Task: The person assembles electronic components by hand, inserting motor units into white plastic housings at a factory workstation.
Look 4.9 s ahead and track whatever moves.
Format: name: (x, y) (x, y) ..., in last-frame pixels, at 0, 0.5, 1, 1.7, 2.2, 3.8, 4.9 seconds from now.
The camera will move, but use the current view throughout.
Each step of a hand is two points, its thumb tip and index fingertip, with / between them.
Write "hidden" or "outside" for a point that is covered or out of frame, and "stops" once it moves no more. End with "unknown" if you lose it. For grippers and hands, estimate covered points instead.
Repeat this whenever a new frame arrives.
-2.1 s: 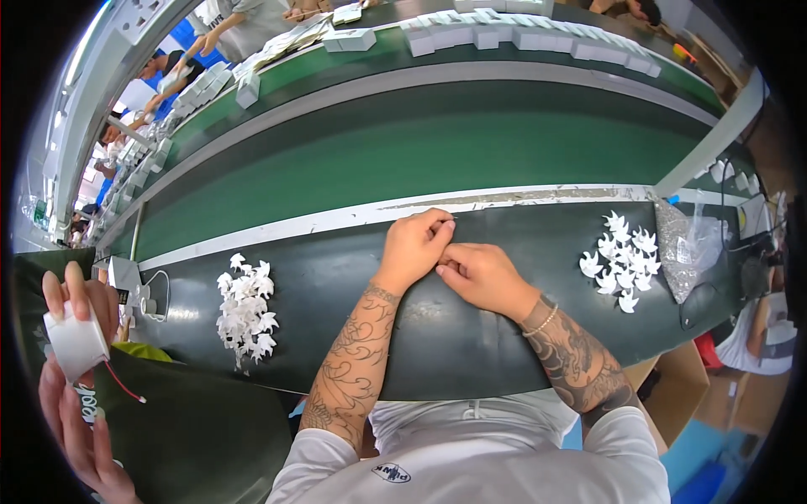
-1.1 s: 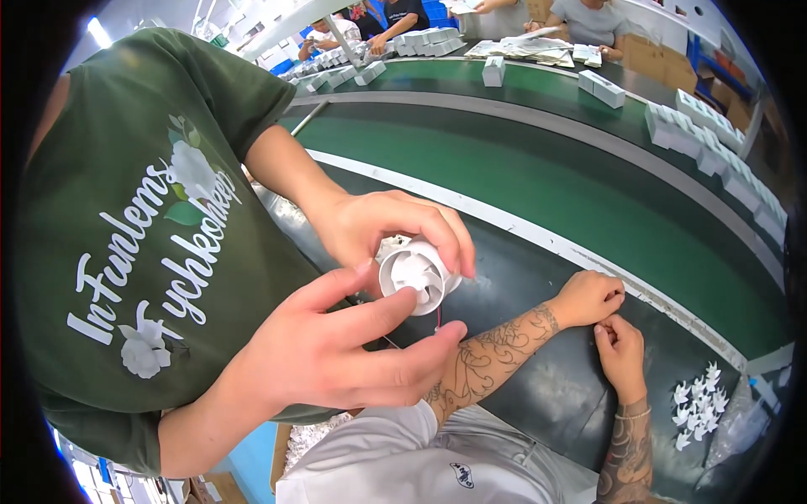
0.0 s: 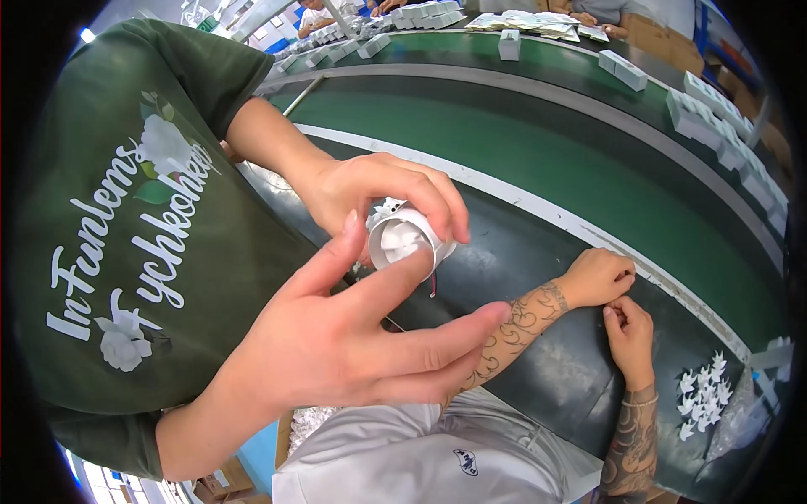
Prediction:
white plastic motor housing: hidden (778, 337) (774, 328) (764, 270) (702, 310) (643, 317) (642, 323)
small white fan impeller: hidden hidden hidden hidden hidden (412, 259) (498, 287)
left hand: (630, 273)/(623, 269) (619, 270)/(616, 267) (610, 265)/(607, 263) (616, 268)/(612, 267) (612, 273)/(613, 267) (414, 268)/(417, 256) (500, 298)/(500, 281)
right hand: (608, 311)/(610, 308) (732, 295)/(750, 287) (757, 330)/(761, 335) (751, 273)/(764, 272) (681, 325)/(709, 313) (658, 305)/(639, 290) (655, 308)/(633, 294)

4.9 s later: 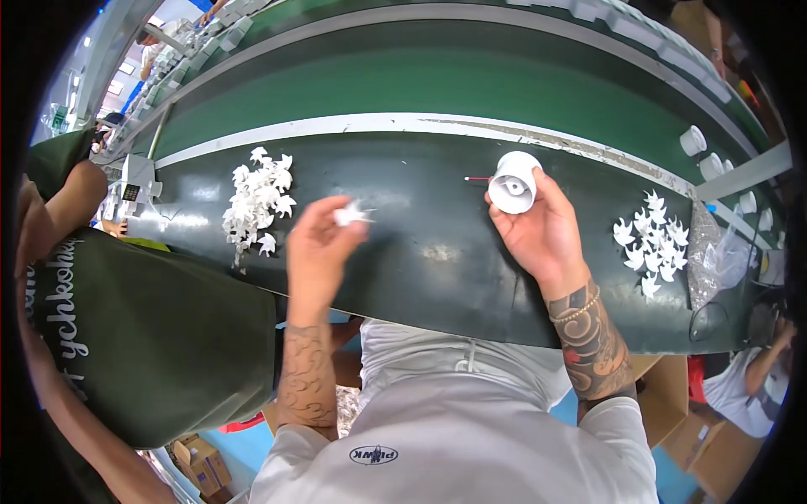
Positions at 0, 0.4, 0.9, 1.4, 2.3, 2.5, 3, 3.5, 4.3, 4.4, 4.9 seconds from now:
white plastic motor housing: (513, 184) (504, 190) (503, 195) (501, 196) (500, 201) (501, 198) (492, 203) (493, 201) (488, 203) (495, 199) (499, 195)
small white fan impeller: (352, 214) (501, 212) (499, 213) (498, 215) (495, 227) (495, 221) (490, 215) (492, 212) (485, 212) (493, 209) (492, 204)
left hand: (358, 224)/(353, 208) (488, 219)/(495, 203) (489, 217)/(487, 205) (488, 219)/(481, 214) (487, 224)/(458, 230) (487, 217)/(456, 222) (501, 219)/(477, 186) (488, 219)/(475, 169) (490, 214)/(474, 176) (484, 211)/(471, 180) (485, 229)/(482, 205)
right hand: (541, 169)/(510, 163) (527, 179)/(502, 170) (525, 181)/(496, 176) (525, 181)/(494, 174) (522, 190)/(495, 179) (521, 187)/(499, 180) (518, 181)/(483, 179) (513, 180)/(482, 182) (506, 183)/(479, 185) (513, 180)/(486, 181) (521, 178)/(493, 179)

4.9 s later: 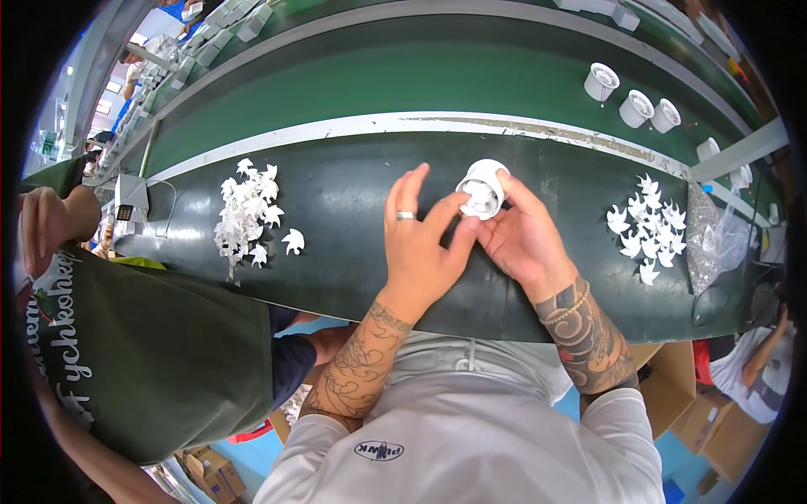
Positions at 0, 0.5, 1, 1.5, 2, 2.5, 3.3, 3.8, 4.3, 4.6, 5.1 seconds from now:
white plastic motor housing: (483, 189) (509, 176) (734, 330) (733, 310) stops
white plastic motor housing: (600, 82) (600, 82) (600, 82) (572, 69) (571, 135) (500, 196) (558, 215) (595, 248) (609, 288) (632, 294) (578, 306)
small white fan impeller: (478, 198) (500, 186) hidden hidden hidden hidden hidden hidden hidden hidden hidden
small white fan impeller: (293, 241) (293, 241) (293, 241) (293, 241) (293, 241) (293, 241) (335, 223) (433, 219) (533, 270) (558, 294) (546, 328)
left hand: (471, 224)/(466, 200) (490, 243)/(499, 226) (507, 165)/(518, 143) (549, 89)/(543, 62) (556, 163)/(534, 121) (325, 261)/(313, 248) (336, 226)/(335, 214) (435, 224)/(436, 210) (523, 271)/(525, 261) (526, 288)/(543, 277) (526, 321)/(524, 313)
right hand: (506, 170)/(477, 172) (536, 172)/(517, 162) (730, 324)/(733, 329) (740, 290)/(750, 287) (579, 206)/(596, 161) (508, 219)/(509, 188) (499, 220)/(509, 203) (559, 223)/(551, 218) (558, 247)/(543, 238) (581, 268)/(562, 245) (592, 300)/(558, 262)

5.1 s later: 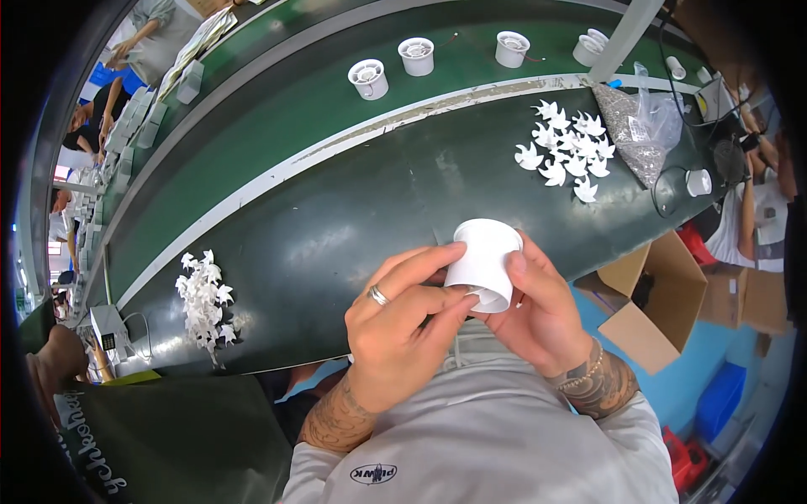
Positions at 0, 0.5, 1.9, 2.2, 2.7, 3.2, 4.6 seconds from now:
white plastic motor housing: (699, 183) (699, 183) (699, 183) (699, 183) (699, 183) (700, 185) (175, 184)
white plastic motor housing: (484, 263) (476, 270) (460, 286) (453, 282) (478, 217) (472, 210) (486, 204)
white plastic motor housing: (416, 57) (416, 57) (416, 57) (416, 57) (416, 57) (416, 57) (416, 101)
small white fan impeller: (478, 297) (471, 303) (456, 308) (451, 305) hidden hidden hidden
left hand: (464, 297)/(454, 292) (460, 315)/(450, 306) (441, 311)/(434, 266) (443, 306)/(431, 257) (431, 285)/(419, 231) (462, 243)/(464, 210) (295, 123)/(259, 97)
right hand: (516, 248)/(472, 228) (508, 258)/(477, 239) (479, 264)/(451, 259) (473, 260)/(444, 258) (477, 246)/(482, 221) (698, 184)/(717, 185) (407, 107)/(387, 81)

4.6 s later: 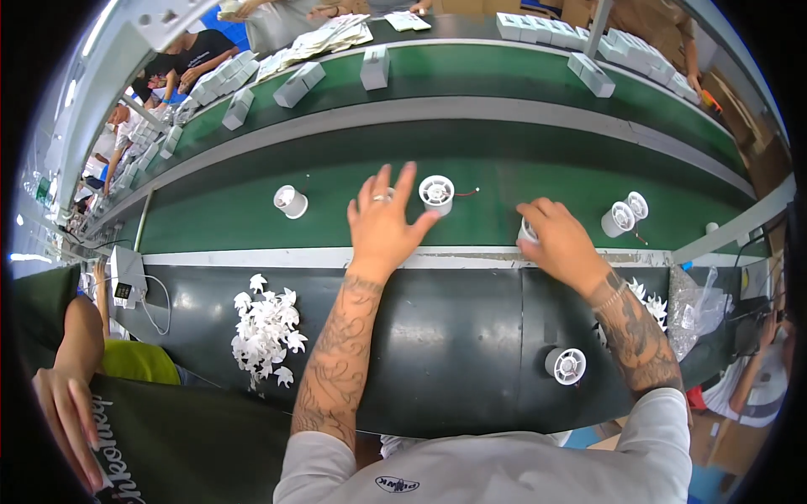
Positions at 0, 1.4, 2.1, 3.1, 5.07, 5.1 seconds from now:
white plastic motor housing: (566, 365) (566, 365) (579, 393) (591, 400) hidden hidden
white plastic motor housing: (531, 231) (547, 297) stops
white plastic motor housing: (727, 252) (727, 252) (727, 252) hidden (641, 271) (639, 285)
left hand: (424, 209)/(400, 166) (474, 355)/(472, 326) (557, 417)/(576, 406) (565, 431)/(587, 418) (333, 394)/(327, 383) (332, 392)/(327, 382)
right hand: (530, 245)/(524, 212) (571, 387)/(581, 344) (599, 387)/(573, 376) (606, 398)/(584, 383) (654, 267)/(643, 257) (650, 291)/(642, 274)

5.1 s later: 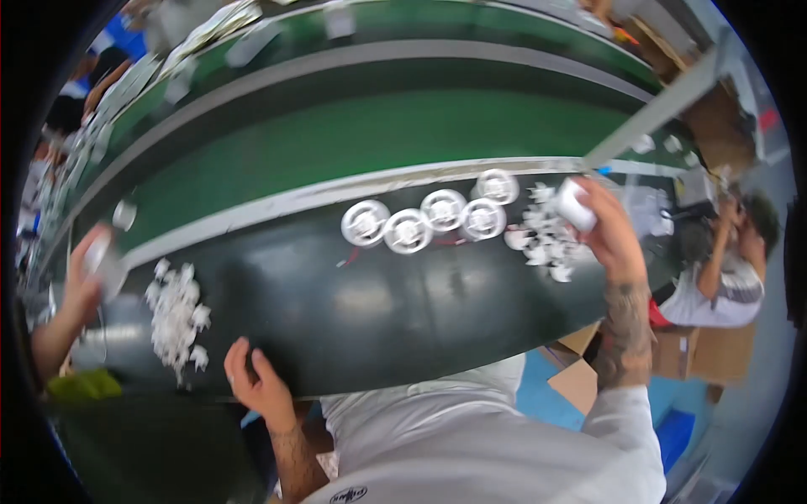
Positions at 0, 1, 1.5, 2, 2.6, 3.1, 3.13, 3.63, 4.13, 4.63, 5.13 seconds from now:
white plastic motor housing: (366, 223) (366, 223) (366, 223) (366, 223) (366, 223) (366, 223) (366, 223) (366, 223) (366, 223) (366, 223) (344, 279)
white plastic motor housing: (576, 204) (471, 319) (462, 320) (457, 348) (455, 354) (461, 348) (460, 349) (629, 308) (688, 257) hidden hidden
small white fan impeller: hidden (258, 294) (439, 357) (454, 365) (445, 376) (462, 363) (461, 365) hidden hidden hidden hidden
small white fan impeller: (198, 358) (198, 358) (198, 358) (198, 358) (198, 358) (198, 358) (198, 358) (198, 358) (198, 358) (198, 358) (215, 339)
left hand: (257, 348)/(250, 337) (266, 294)/(256, 287) (435, 368)/(438, 348) (432, 366)/(438, 353) (443, 373)/(418, 372) (451, 358)/(441, 325) (454, 359)/(446, 322) (383, 328)/(376, 299) (317, 320)/(312, 306) (232, 341)/(217, 334) (239, 333)/(226, 326)
right hand: (587, 199)/(575, 185) (467, 333)/(477, 301) (495, 300)/(457, 291) (491, 326)/(448, 310) (482, 345)/(462, 326) (491, 323)/(451, 312) (490, 324)/(451, 313) (617, 311)/(627, 311) (682, 268)/(691, 259) (474, 248)/(464, 206) (361, 292)/(348, 275)

